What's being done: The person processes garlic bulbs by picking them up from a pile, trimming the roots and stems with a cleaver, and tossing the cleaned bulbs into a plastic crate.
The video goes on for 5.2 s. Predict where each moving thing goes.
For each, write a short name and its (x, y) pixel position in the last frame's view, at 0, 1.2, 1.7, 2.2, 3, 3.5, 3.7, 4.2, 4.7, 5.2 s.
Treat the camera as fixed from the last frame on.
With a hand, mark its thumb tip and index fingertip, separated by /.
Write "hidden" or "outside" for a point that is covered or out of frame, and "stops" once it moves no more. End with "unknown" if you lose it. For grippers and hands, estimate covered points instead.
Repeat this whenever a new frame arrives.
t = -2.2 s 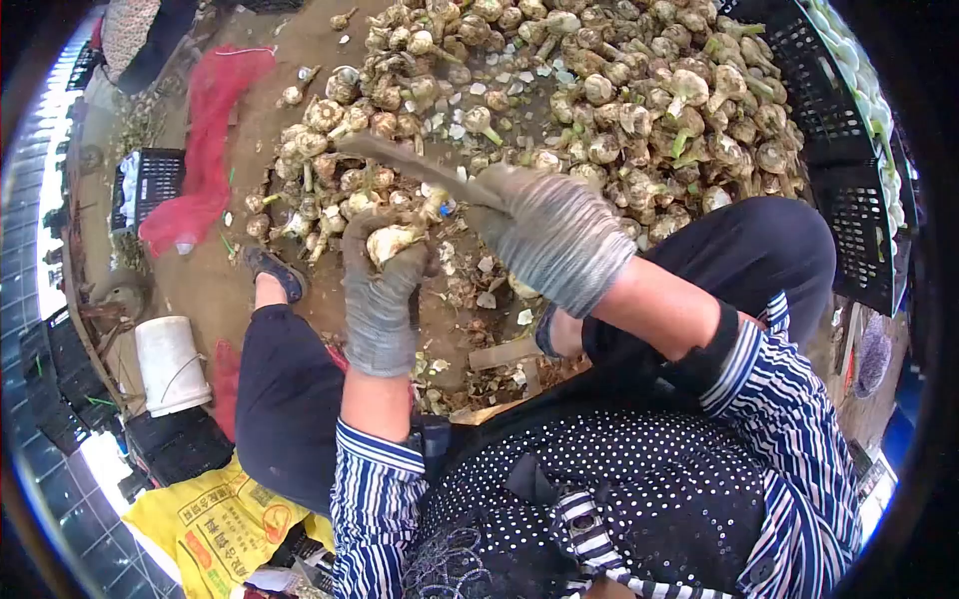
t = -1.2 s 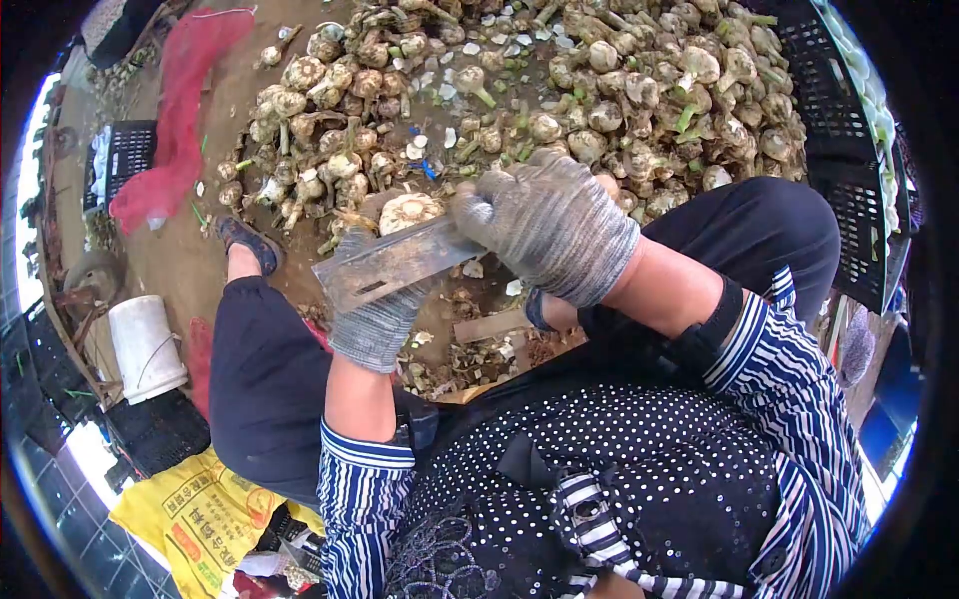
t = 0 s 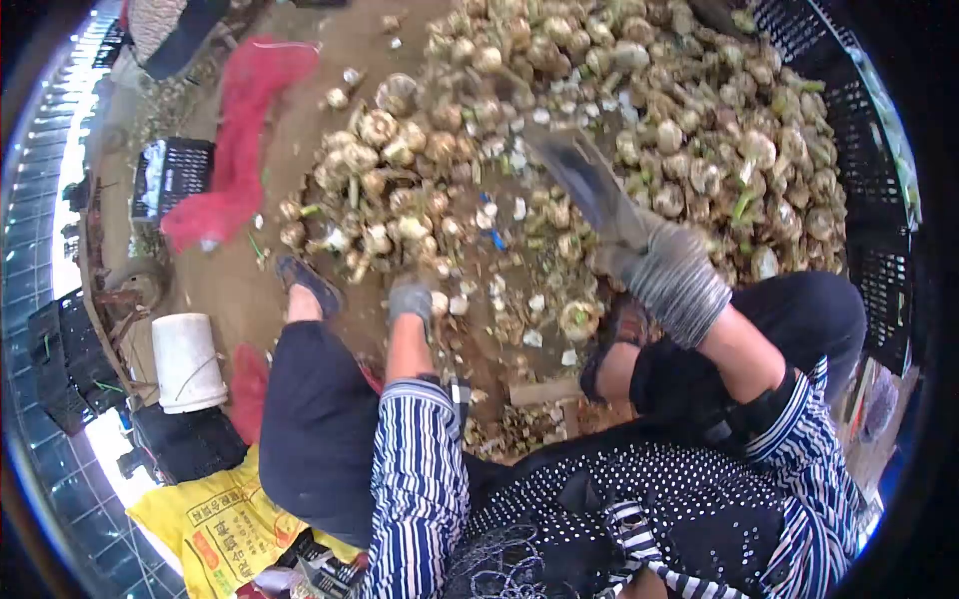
steel cleaver with wooden handle: (592, 187) (502, 374) (597, 179) (719, 152) (597, 212) (515, 367) (521, 356) (516, 273) (597, 209) (564, 214)
large dirty garlic bulb: hidden (514, 323) (483, 344) hidden hidden hidden hidden hidden hidden hidden
small garlic bulb with long stem: hidden hidden hidden hidden (478, 239) (529, 312) (526, 311) (440, 340) (386, 309) hidden
left hand: (421, 278)/(414, 277) (541, 361)/(523, 296) (509, 365)/(499, 317) (543, 229)/(519, 210) (493, 259)/(475, 215) (550, 339)/(539, 301) (540, 341)/(524, 303) (472, 344)/(435, 300) (391, 274)/(388, 268) (427, 263)/(418, 228)
right hand: (611, 250)/(609, 225) (582, 356)/(570, 335) (624, 240)/(617, 216) (671, 179)/(667, 148) (638, 268)/(634, 257) (602, 345)/(592, 323) (606, 331)/(590, 301) (565, 319)/(567, 299) (613, 276)/(610, 250) (571, 278)/(586, 261)

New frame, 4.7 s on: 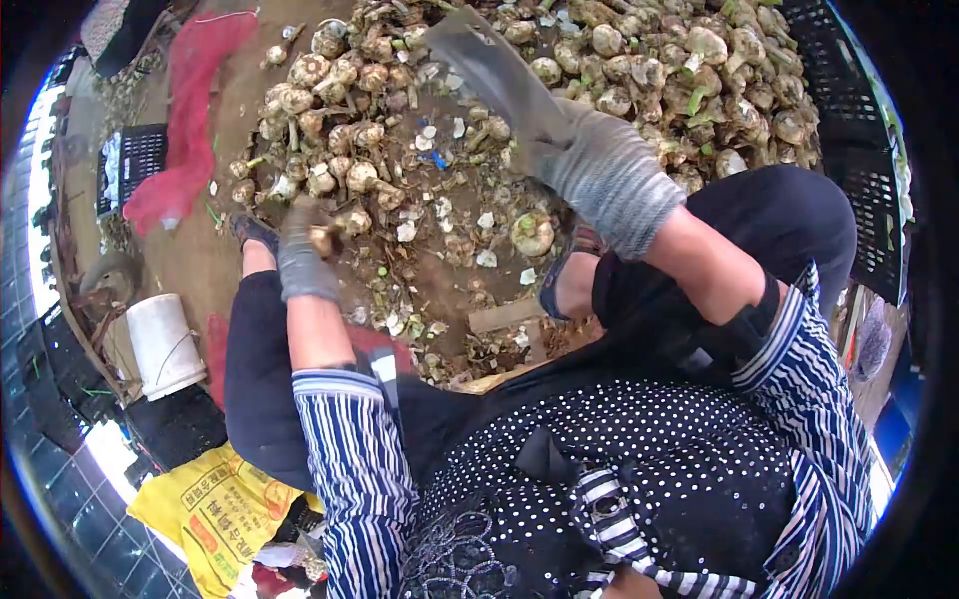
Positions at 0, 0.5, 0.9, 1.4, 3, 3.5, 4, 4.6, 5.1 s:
steel cleaver with wooden handle: (502, 82) (478, 104) (468, 121) (470, 148) (413, 295) (507, 37) (568, 1) (512, 55) (397, 263)
garlic bulb with greenish stem: hidden (344, 169) (379, 205) (386, 294) (405, 248) (388, 210) hidden hidden hidden
garlic bulb with brown stem: hidden hidden hidden hidden hidden hidden (365, 137) (375, 134) (413, 212)
left hand: (320, 199)/(318, 196) (366, 192)/(355, 158) (369, 196)/(373, 199) (383, 299)/(372, 263) (405, 272)/(405, 230) (424, 229)/(399, 182) (385, 139)/(348, 132) (381, 133)/(379, 114) (446, 244)/(441, 189)
right hand: (529, 148)/(528, 127) (490, 164)/(512, 151) (506, 174)/(509, 156) (530, 180)/(529, 167) (506, 254)/(463, 214) (554, 106)/(546, 78) (568, 74)/(571, 51) (547, 105)/(554, 98) (512, 252)/(481, 204)

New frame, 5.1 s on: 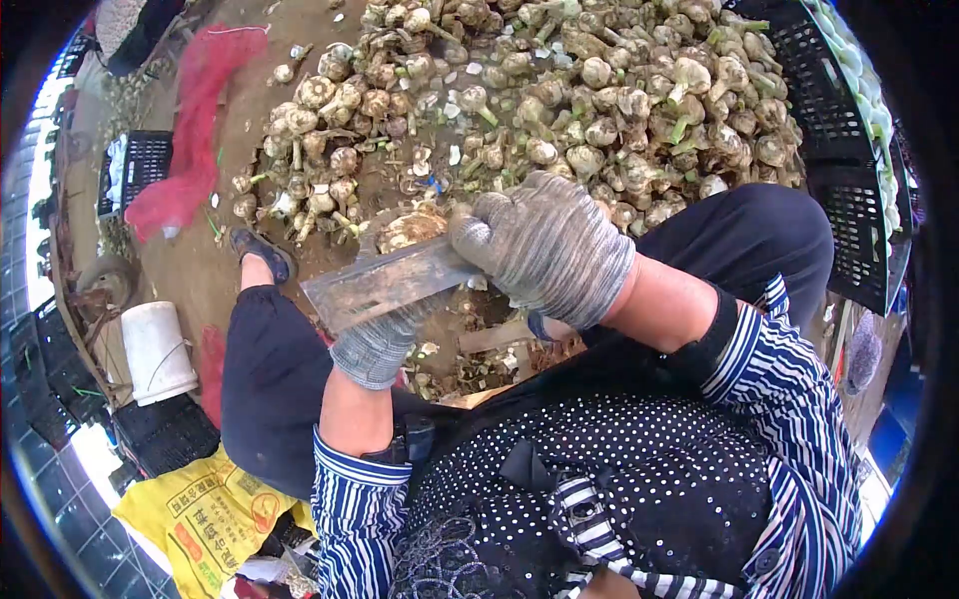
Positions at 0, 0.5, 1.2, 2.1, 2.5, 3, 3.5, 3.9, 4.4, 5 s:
steel cleaver with wooden handle: (396, 280) (425, 188) (510, 98) (537, 92) (537, 93) (591, 79) (577, 78) (587, 58) (524, 41) (507, 67)
garlic bulb with brown stem: (411, 234) (381, 264) (391, 210) (538, 109) hidden hidden hidden hidden hidden hidden
pair of small garlic bulbs: hidden hidden hidden (384, 220) (387, 204) (441, 163) (438, 161) (216, 326) (312, 584) hidden
left hand: (440, 265)/(437, 214) (432, 294)/(367, 225) (421, 210)/(409, 182) (385, 226)/(371, 204) (375, 210)/(373, 210) (456, 177)/(446, 162) (432, 139)/(455, 139) (178, 340)/(192, 281) (299, 591)/(301, 581) (301, 573)/(302, 567)
right hand: (500, 272)/(473, 228) (498, 196)/(499, 184) (522, 181)/(528, 161) (524, 143)/(534, 150) (524, 145)/(532, 158) (566, 120)/(570, 124) (553, 108)/(551, 125) (571, 80)/(564, 77) (524, 95)/(528, 92) (508, 129)/(521, 121)

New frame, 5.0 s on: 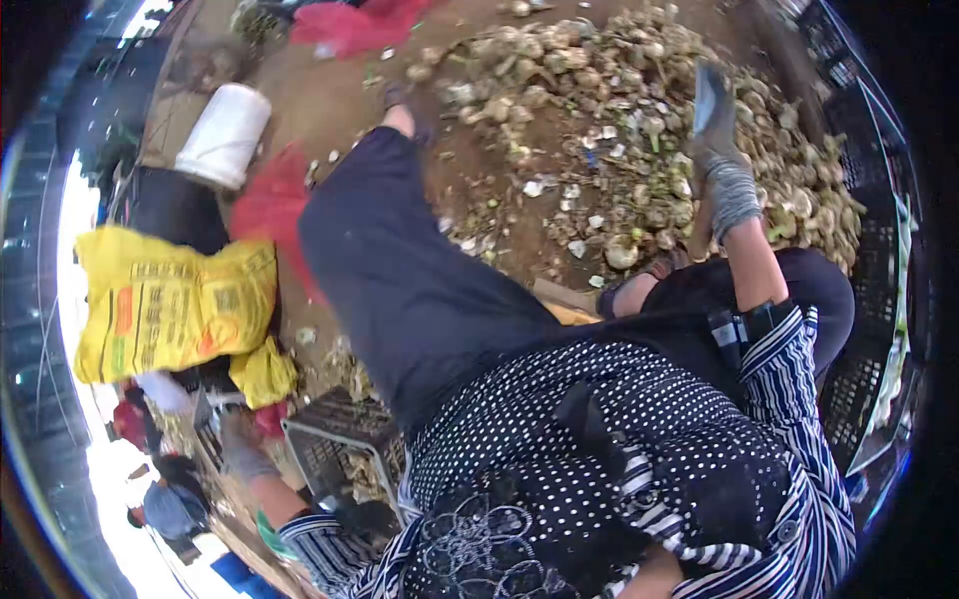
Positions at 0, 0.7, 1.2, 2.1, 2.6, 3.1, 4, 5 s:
steel cleaver with wooden handle: (713, 112) (729, 128) (717, 120) (723, 128) (715, 118) (728, 130) (728, 132) (715, 129)
small garlic bulb with thin stem: hidden hidden hidden hidden hidden (475, 124) (507, 103) hidden
garlic bulb with thick green stem: hidden hidden hidden hidden hidden (553, 141) (570, 157) (570, 157)
garlic bulb with white stem: hidden (569, 63) (569, 63) (569, 63) (565, 72) (587, 108) stops
left hand: (231, 405)/(235, 399) (484, 86)/(468, 65) (489, 74)/(469, 59) (508, 35)/(474, 29) (512, 57)/(500, 43) (561, 142)/(544, 125) (528, 87)/(529, 91) (563, 122)/(543, 108)
right hand: (695, 144)/(698, 148) (713, 146)/(713, 159) (701, 140)/(699, 153) (707, 147)/(704, 156) (698, 135)/(697, 145) (712, 154)/(708, 163) (712, 154)/(708, 163) (699, 152)/(698, 164)

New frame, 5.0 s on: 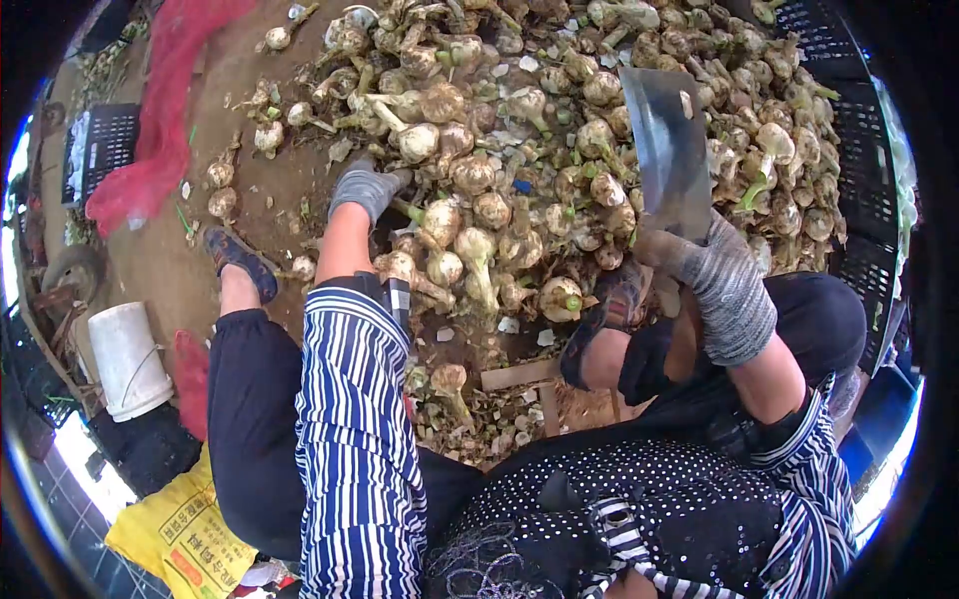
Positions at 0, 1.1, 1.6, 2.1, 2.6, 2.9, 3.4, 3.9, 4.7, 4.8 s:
steel cleaver with wooden handle: (670, 160) (498, 129) (576, 138) (606, 122) (590, 117) (608, 125) (610, 122) (623, 126) (721, 161) (736, 163)
brown garlic bulb with dry stem: (222, 202) hidden (268, 219) (310, 209) stops
tan garlic bulb: (220, 172) (220, 172) (273, 183) (362, 160) (362, 160) (362, 160) (362, 160) hidden hidden hidden
left hand: (405, 176)/(372, 162) (228, 185)/(212, 172) (248, 185)/(250, 166) (280, 148)/(284, 132) (259, 123)/(253, 108) (273, 135)/(263, 119) (290, 125)/(264, 123) (393, 67)/(357, 67) (462, 246)/(433, 219) (455, 216)/(431, 199)
right hand: (651, 245)/(647, 245) (488, 202)/(506, 199) (566, 224)/(569, 219) (587, 203)/(590, 199) (572, 191)/(579, 186) (589, 199)/(595, 193) (594, 200)/(599, 197) (602, 208)/(610, 207) (701, 267)/(687, 253) (710, 266)/(694, 255)

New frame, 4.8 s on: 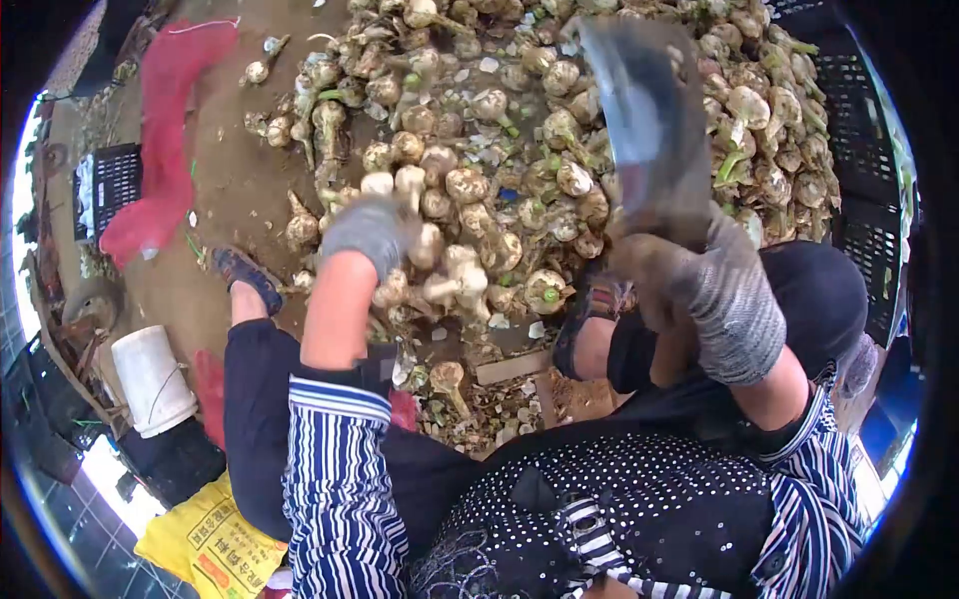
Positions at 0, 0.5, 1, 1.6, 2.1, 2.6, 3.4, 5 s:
steel cleaver with wooden handle: (653, 135) (642, 119) (676, 168) (628, 65) (596, 70) (574, 120) (443, 348) (458, 409)
pair of reddish garlic bulbs: hidden hidden (315, 258) (301, 579) hidden hidden hidden hidden
large white garlic bulb: hidden hidden hidden hidden hidden hidden (485, 326) (465, 337)
left hand: (420, 224)/(402, 210) (446, 131)/(438, 124) (285, 243)/(302, 209) (283, 597)/(283, 585) (373, 560)/(386, 553) (272, 399)/(263, 376) (468, 306)/(466, 288) (524, 372)/(508, 319)
right hand: (626, 250)/(624, 239) (622, 219)/(621, 216) (651, 308)/(638, 290) (576, 74)/(577, 42) (590, 119)/(590, 76) (561, 206)/(572, 168) (544, 339)/(543, 315) (575, 379)/(554, 355)

